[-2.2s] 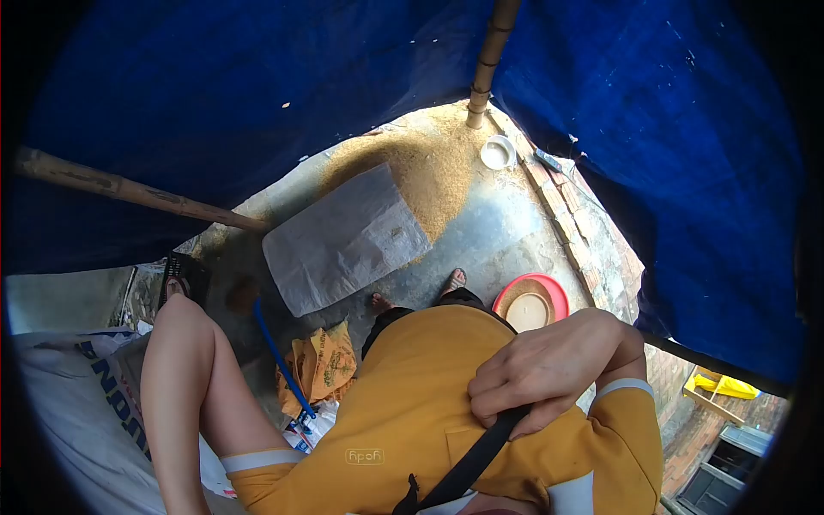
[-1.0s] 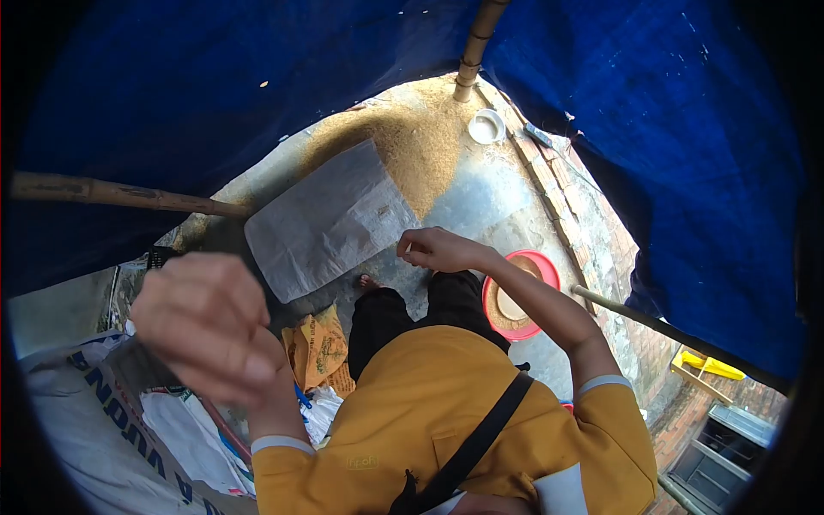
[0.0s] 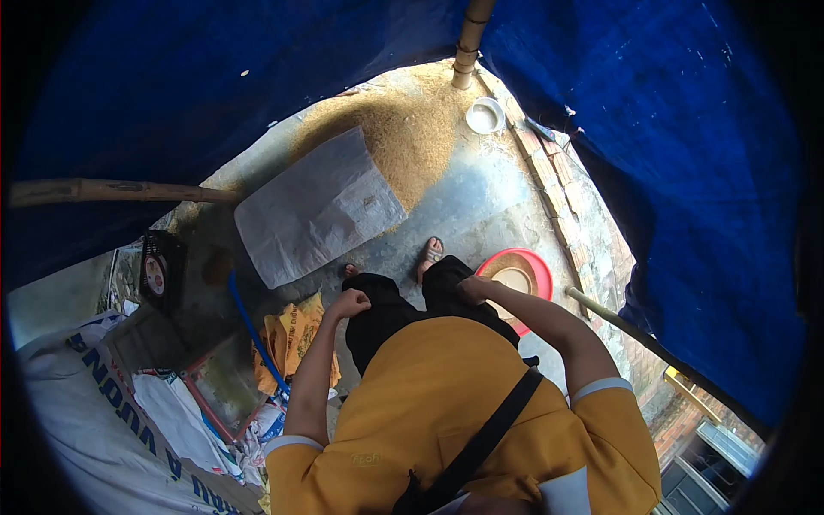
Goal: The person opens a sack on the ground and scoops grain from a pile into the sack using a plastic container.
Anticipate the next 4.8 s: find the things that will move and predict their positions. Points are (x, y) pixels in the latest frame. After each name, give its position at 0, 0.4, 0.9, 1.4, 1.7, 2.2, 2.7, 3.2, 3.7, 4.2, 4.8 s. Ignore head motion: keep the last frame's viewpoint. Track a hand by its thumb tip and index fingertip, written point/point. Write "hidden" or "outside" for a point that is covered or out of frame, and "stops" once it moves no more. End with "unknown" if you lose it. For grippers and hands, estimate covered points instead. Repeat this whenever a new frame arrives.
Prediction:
left hand: (369, 309)/(366, 307) (353, 301)/(353, 298) (352, 192)/(351, 190) (367, 181)/(365, 179) (368, 176)/(366, 171) (376, 177)/(359, 163) (367, 168)/(348, 155) (355, 163)/(345, 150) (354, 170)/(349, 153) (336, 166)/(343, 156) (349, 159)/(349, 149)
right hand: (468, 298)/(465, 296) (464, 309)/(467, 310) (413, 198)/(412, 197) (406, 189)/(404, 187) (407, 179)/(405, 177) (393, 175)/(391, 170) (364, 186)/(367, 186) (354, 184)/(361, 178) (357, 178)/(360, 173) (358, 181)/(359, 181) (374, 171)/(373, 168)

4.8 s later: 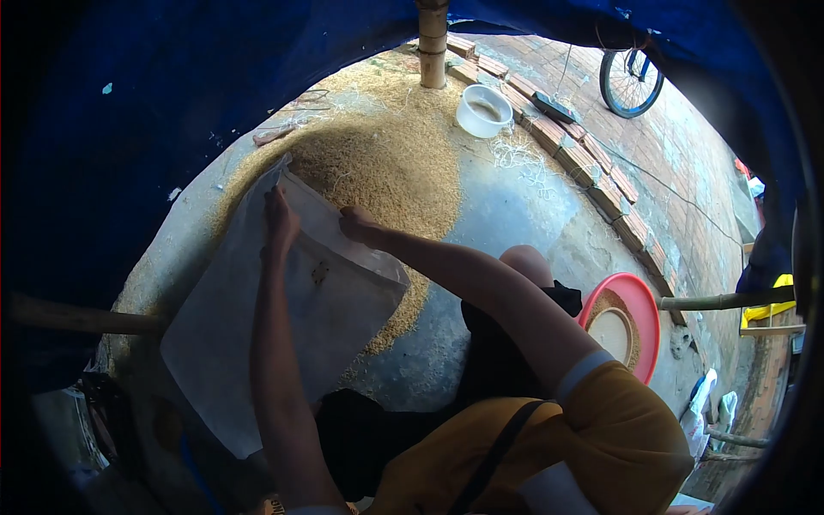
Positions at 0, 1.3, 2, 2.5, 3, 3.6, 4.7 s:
white woven sack: (294, 309) (254, 322) (257, 322) (261, 318) (265, 306) (265, 306) (260, 315)
left hand: (288, 208)/(283, 189) (208, 227)/(201, 195) (229, 253)/(224, 212) (232, 241)/(219, 210) (330, 211)/(320, 164) (361, 216)/(363, 187) (305, 203)/(294, 175)
right hand: (341, 222)/(338, 219) (318, 207)/(331, 156) (273, 194)/(275, 191) (289, 179)/(295, 179) (386, 190)/(395, 170) (447, 164)/(447, 154) (339, 200)/(340, 206)

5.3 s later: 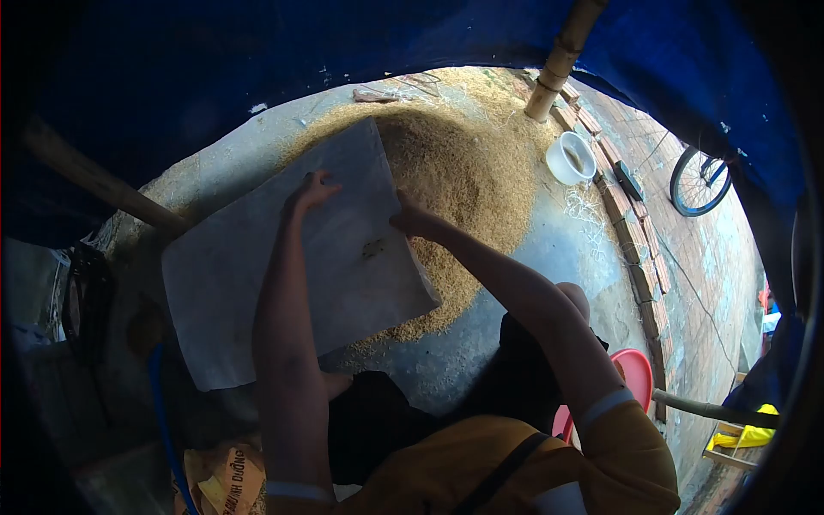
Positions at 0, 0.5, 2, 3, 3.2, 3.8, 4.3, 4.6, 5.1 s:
white woven sack: (306, 264) (271, 285) (292, 264) (383, 214) (354, 214) (379, 207) stops
left hand: (343, 184)/(329, 173) (350, 183)/(343, 164) (368, 134)/(357, 109) (474, 148)/(448, 99) (447, 207)/(444, 146) (463, 193)/(460, 142) (472, 187)/(468, 140) stops
right hand: (389, 224)/(393, 201) (340, 213)/(348, 190) (411, 187)/(414, 184) (549, 190)/(548, 187) (556, 194)/(556, 188) (569, 193)/(571, 185) (577, 186)/(577, 179) stops

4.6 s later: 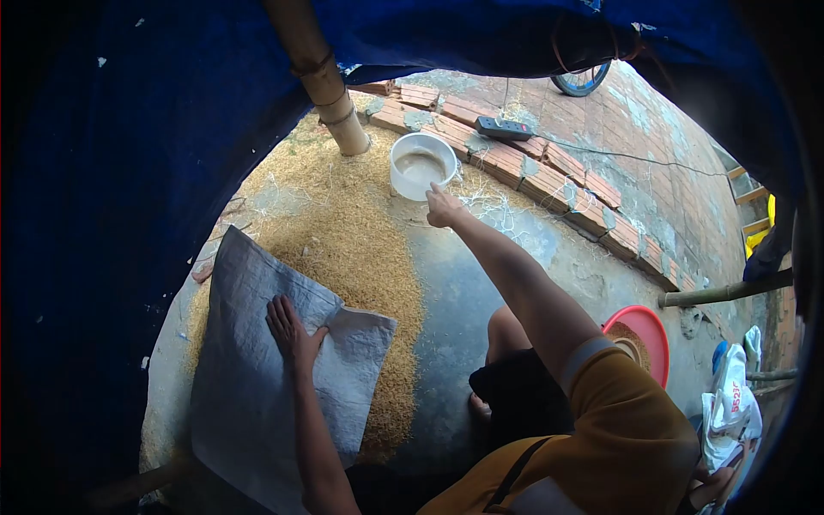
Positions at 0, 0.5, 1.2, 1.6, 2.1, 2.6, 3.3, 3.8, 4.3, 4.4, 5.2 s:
white woven sack: (277, 376) (277, 376) (277, 376) (277, 376) (277, 376) (277, 376) (277, 376) (277, 376) (289, 403) (288, 401) (274, 436)
white plastic container: (422, 167) (422, 167) (422, 167) (422, 167) (422, 167) (423, 168) (428, 209) (447, 268) stops
left hand: (325, 329)/(282, 297) (326, 327)/(283, 296) (326, 327)/(284, 297) (347, 336)/(305, 304) (348, 327)/(307, 295) unknown
right hand: (435, 214)/(432, 198) (433, 210)/(429, 194) (452, 206)/(445, 191) (445, 217)/(439, 198) (437, 215)/(434, 196) (441, 214)/(439, 205) (439, 251)/(439, 248) (407, 312)/(404, 306) (327, 328)/(337, 288) (336, 320)/(348, 287) (248, 422)/(240, 399)

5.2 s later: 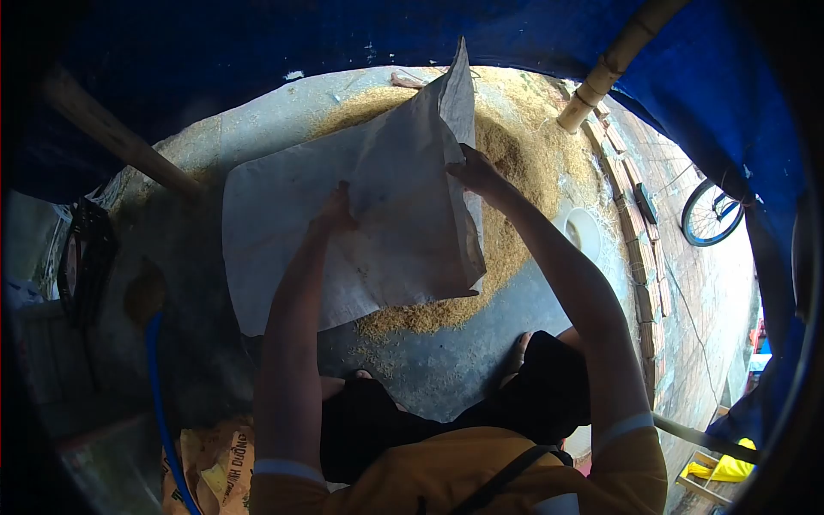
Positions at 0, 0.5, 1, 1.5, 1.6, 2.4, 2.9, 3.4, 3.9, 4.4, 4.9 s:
white woven sack: (360, 225) (295, 190) (184, 210) (263, 248) (266, 252) (269, 240) (267, 243) (294, 260) (283, 250) stops
left hand: (356, 230)/(344, 183) (189, 191)/(186, 185) (56, 261)/(48, 253) (256, 172)/(252, 163) (294, 172)/(284, 176) (269, 160)/(268, 151) (286, 175)/(290, 146) (357, 170)/(358, 136) (455, 153)/(461, 120) (433, 146)/(434, 118) (430, 166)/(435, 138)
right hand: (449, 167)/(448, 152) (389, 180)/(389, 162) (293, 213)/(289, 199) (360, 222)/(358, 226) (349, 219)/(349, 222) (367, 211)/(377, 210) (345, 248)/(354, 223) (390, 196)/(388, 195) (414, 212)/(409, 209) (406, 208)/(399, 202) (535, 218)/(555, 211)

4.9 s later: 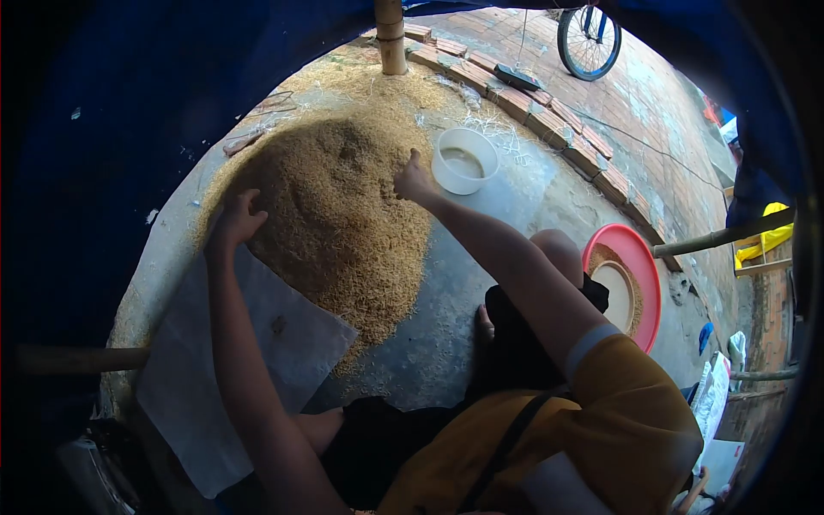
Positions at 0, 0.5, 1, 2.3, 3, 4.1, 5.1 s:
white woven sack: (238, 360) (238, 360) (238, 360) (238, 360) (238, 360) (217, 371) (214, 380)
white plastic container: (463, 161) (461, 164) (388, 165) (380, 176) (371, 160) (251, 223) (180, 301)
left hand: (263, 215)/(255, 188) (279, 225)/(271, 204) (304, 201)/(295, 205) (349, 236)/(309, 192) (294, 191)/(277, 170) (169, 312)/(165, 284) (160, 343)/(143, 317)
right hand: (397, 176)/(414, 154) (456, 177)/(464, 181) (400, 132)/(412, 134) (385, 184)/(404, 134) (404, 148)/(397, 148) (270, 183)/(274, 197) (213, 334)/(167, 310)

